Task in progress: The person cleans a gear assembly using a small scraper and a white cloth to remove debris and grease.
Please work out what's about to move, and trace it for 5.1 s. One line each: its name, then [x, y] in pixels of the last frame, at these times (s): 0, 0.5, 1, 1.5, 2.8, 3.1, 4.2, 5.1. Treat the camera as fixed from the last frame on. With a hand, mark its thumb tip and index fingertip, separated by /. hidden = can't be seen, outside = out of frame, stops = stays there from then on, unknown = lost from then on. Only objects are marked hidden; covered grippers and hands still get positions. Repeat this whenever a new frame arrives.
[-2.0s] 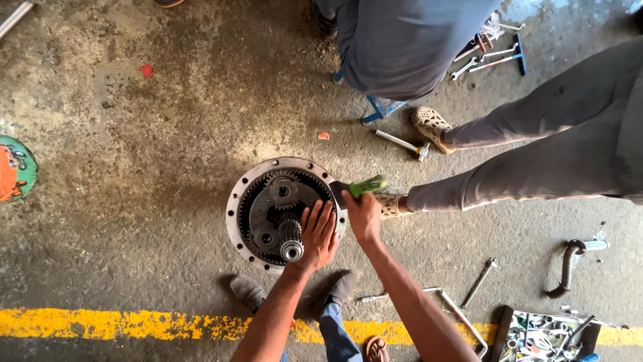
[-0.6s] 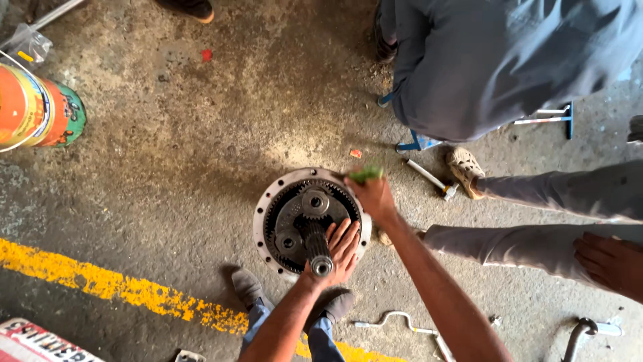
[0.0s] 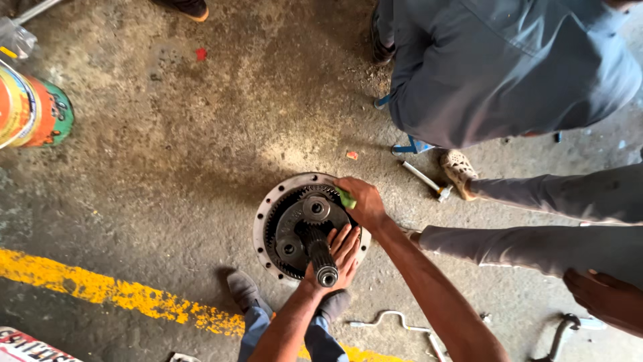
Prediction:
green-handled metal scraper: [344, 196] [353, 208] [349, 192] [377, 235] [293, 301] [328, 308] [340, 312] [331, 310]
left hand: [355, 263]/[356, 241] [356, 262]/[355, 239] [352, 261]/[353, 239] [348, 261]/[349, 237] [268, 291]/[270, 293] [307, 292]/[307, 296] [320, 297]/[325, 304] [313, 298]/[319, 304]
right hand: [344, 203]/[336, 189] [347, 205]/[340, 187] [349, 188]/[336, 179] [377, 236]/[371, 229] [314, 317]/[308, 306] [340, 329]/[334, 306] [343, 333]/[337, 313] [343, 330]/[338, 317]

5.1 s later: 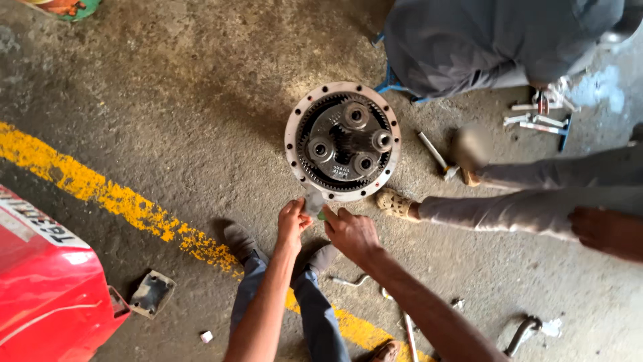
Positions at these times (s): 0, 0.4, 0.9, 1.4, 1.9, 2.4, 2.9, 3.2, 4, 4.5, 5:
green-handled metal scraper: [318, 209] [321, 210] [326, 213] [327, 211] [319, 206] [309, 200] [347, 216] [344, 213] [332, 210] [310, 197] [340, 221]
left hand: [300, 199]/[304, 208] [305, 199]/[307, 209] [306, 199]/[310, 209] [306, 196]/[310, 207] [304, 194]/[308, 203] [289, 185]/[296, 193] [291, 218]/[295, 221] [330, 213]/[334, 215] [322, 208]/[326, 214] [299, 192]/[307, 197] [306, 177]/[305, 183]
right hand: [330, 222]/[327, 209] [333, 224]/[332, 210] [330, 221]/[328, 207] [329, 218]/[326, 203] [330, 217]/[330, 201] [316, 217]/[315, 201] [355, 226]/[348, 220] [356, 216]/[347, 216] [338, 215]/[332, 212] [312, 201]/[312, 195] [346, 233]/[341, 226]

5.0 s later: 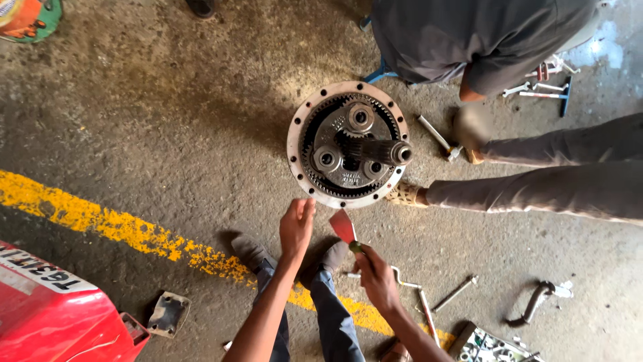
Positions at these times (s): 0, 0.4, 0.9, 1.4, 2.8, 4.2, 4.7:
green-handled metal scraper: [353, 242] [366, 238] [380, 248] [433, 208] [449, 177] [442, 194] [423, 198]
left hand: [311, 201]/[310, 207] [295, 200]/[292, 206] [352, 251]/[353, 243] [383, 202]/[377, 192] [414, 149]/[405, 112] [393, 145]/[389, 113] [392, 142]/[389, 111]
right hand: [360, 256]/[354, 247] [372, 255]/[373, 236] [394, 253]/[385, 248] [424, 203]/[412, 206] [448, 165]/[435, 175] [434, 183]/[427, 200] [430, 186]/[422, 201]

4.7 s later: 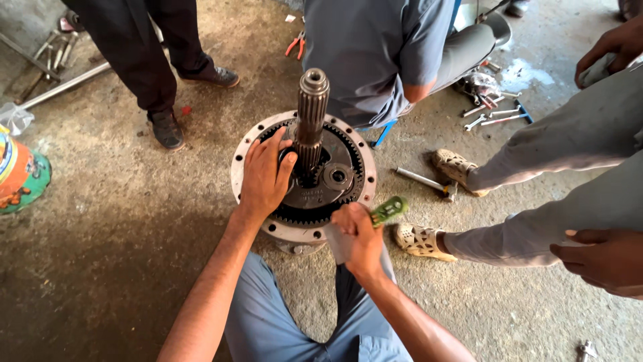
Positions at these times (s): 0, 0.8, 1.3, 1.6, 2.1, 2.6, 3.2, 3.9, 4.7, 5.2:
green-handled metal scraper: [366, 221] [339, 227] [335, 231] [335, 233] [323, 235] [311, 220] [307, 219] [293, 207] [262, 193] [251, 186]
left hand: [291, 154]/[282, 129] [285, 155]/[275, 131] [284, 153]/[277, 130] [262, 139]/[254, 119] [263, 140]/[250, 118] [261, 137]/[249, 117] [259, 135]/[247, 116] [256, 136]/[242, 116] [249, 154]/[246, 132] [241, 138]/[234, 121]
right hand: [366, 203]/[367, 227] [324, 211]/[323, 237] [321, 215]/[321, 239] [316, 218]/[317, 242] [310, 214]/[315, 237] [299, 212]/[300, 231] [285, 208]/[282, 220] [265, 195]/[262, 208] [242, 188]/[240, 199] [229, 198]/[231, 205]

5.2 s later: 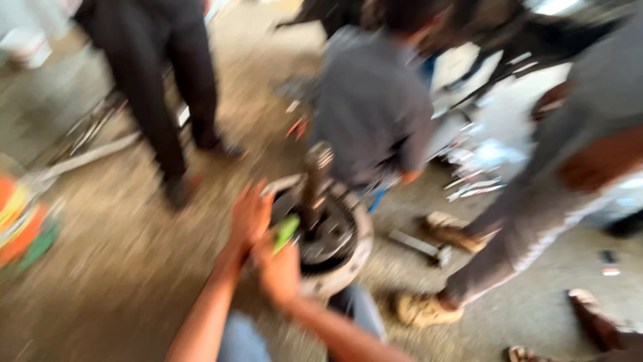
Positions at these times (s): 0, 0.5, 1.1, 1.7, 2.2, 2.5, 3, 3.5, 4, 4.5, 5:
green-handled metal scraper: [280, 237] [336, 261] [326, 265] [320, 273] [324, 274] [304, 273] [322, 272] [311, 265] [295, 277] [285, 266] [270, 254]
right hand: [261, 247]/[262, 254] [336, 245]/[324, 252] [324, 241]/[318, 250] [330, 250]/[321, 260] [319, 254]/[312, 265] [310, 254]/[305, 265] [309, 248]/[302, 263] [293, 249]/[291, 262] [272, 268]/[274, 275] [272, 261]/[271, 269] [257, 257]/[264, 266]

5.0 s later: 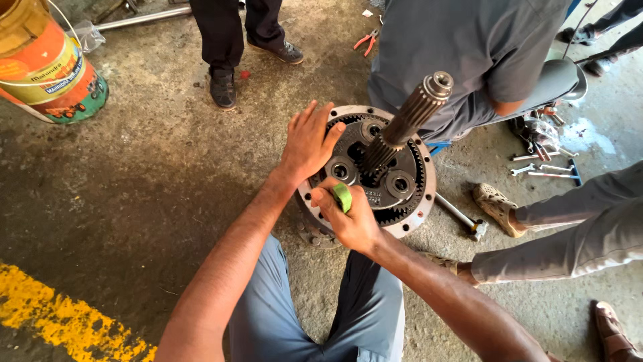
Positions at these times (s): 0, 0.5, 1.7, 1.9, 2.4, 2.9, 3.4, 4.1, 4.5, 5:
green-handled metal scraper: [340, 198] [357, 205] [307, 148] [299, 153] [321, 179] [276, 143] [276, 117] [287, 137] [307, 193] [348, 201]
left hand: [342, 128]/[329, 105] [338, 124]/[326, 102] [302, 129]/[308, 118] [306, 147]/[301, 117] [299, 130]/[298, 118] [305, 143]/[306, 128] [307, 146]/[302, 130] [296, 141]/[295, 122] [292, 129]/[294, 120] [291, 129]/[293, 120]
right hand: [326, 197]/[328, 209] [335, 200]/[331, 211] [292, 146]/[292, 161] [278, 134]/[280, 146] [302, 166]/[301, 178] [263, 137]/[269, 140] [262, 127]/[271, 143] [264, 143]/[271, 157] [281, 183]/[290, 194] [317, 186]/[318, 204]

